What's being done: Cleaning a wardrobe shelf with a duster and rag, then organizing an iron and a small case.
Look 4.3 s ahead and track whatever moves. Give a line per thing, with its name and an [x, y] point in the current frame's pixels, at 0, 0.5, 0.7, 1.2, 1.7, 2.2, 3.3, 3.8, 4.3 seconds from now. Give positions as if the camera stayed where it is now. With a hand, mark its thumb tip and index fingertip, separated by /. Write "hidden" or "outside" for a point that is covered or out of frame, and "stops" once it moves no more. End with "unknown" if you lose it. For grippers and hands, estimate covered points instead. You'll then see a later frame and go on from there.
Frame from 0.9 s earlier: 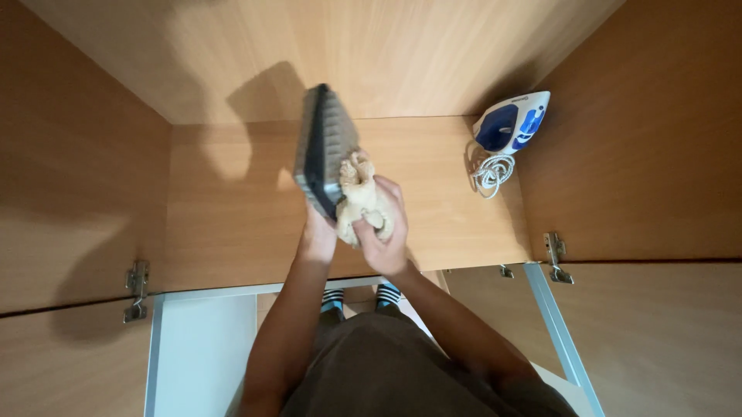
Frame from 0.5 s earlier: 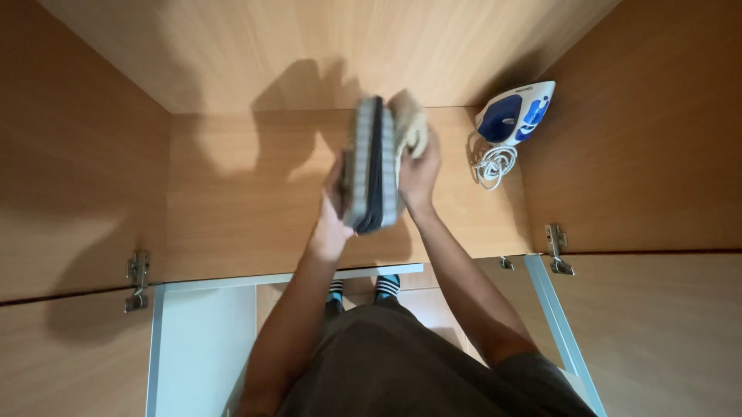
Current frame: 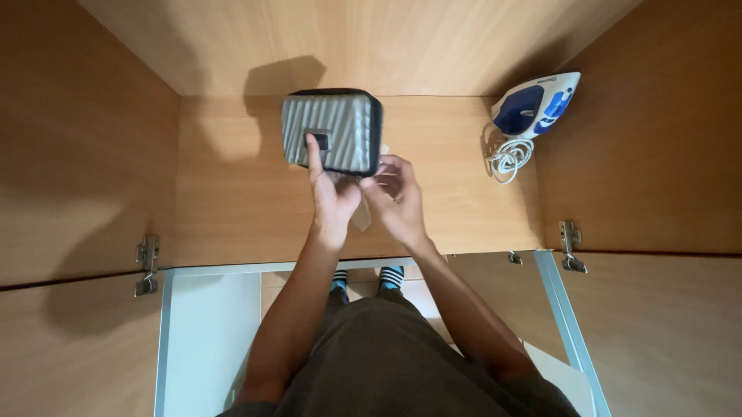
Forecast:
small silver ribbed zip case: [332, 132] [327, 133] [323, 135] [329, 127] [349, 134] [372, 193] [439, 136] [441, 130] [455, 122]
blue and white corded iron: [534, 107] [534, 107] [534, 107] [534, 107] [534, 107] [534, 107] [534, 107] [535, 97] [537, 88]
left hand: [307, 139]/[343, 130] [326, 147]/[342, 144] [331, 151]/[332, 145] [331, 153]/[324, 138] [327, 140]/[353, 140] [335, 191]/[370, 162] [421, 144]/[409, 133] [422, 138]/[399, 119] [432, 133]/[415, 117]
right hand: [372, 176]/[380, 162] [367, 178]/[380, 165] [368, 177]/[372, 171] [404, 169]/[394, 159] [384, 167]/[381, 162] [429, 139]/[425, 137] [511, 153]/[515, 152] [508, 138]/[550, 116] [522, 113]/[543, 105]

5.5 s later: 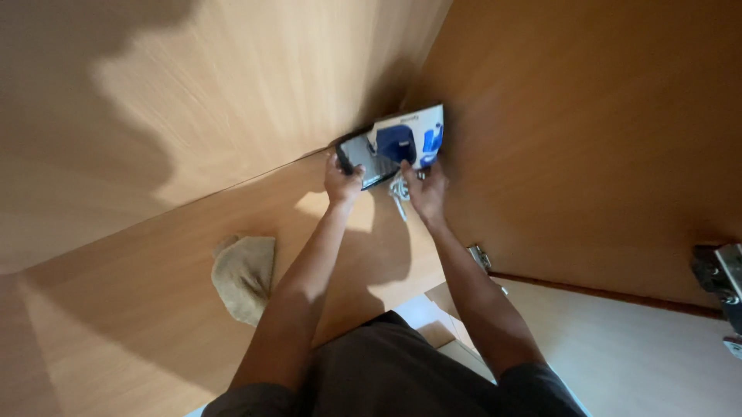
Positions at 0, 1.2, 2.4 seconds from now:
beige cleaning rag: [243, 276] [243, 276] [282, 272]
left hand: [362, 165]/[343, 151] [337, 175]/[324, 168] [278, 283]/[265, 260]
right hand: [405, 163]/[415, 158] [402, 169]/[414, 156] [301, 296]/[308, 282]

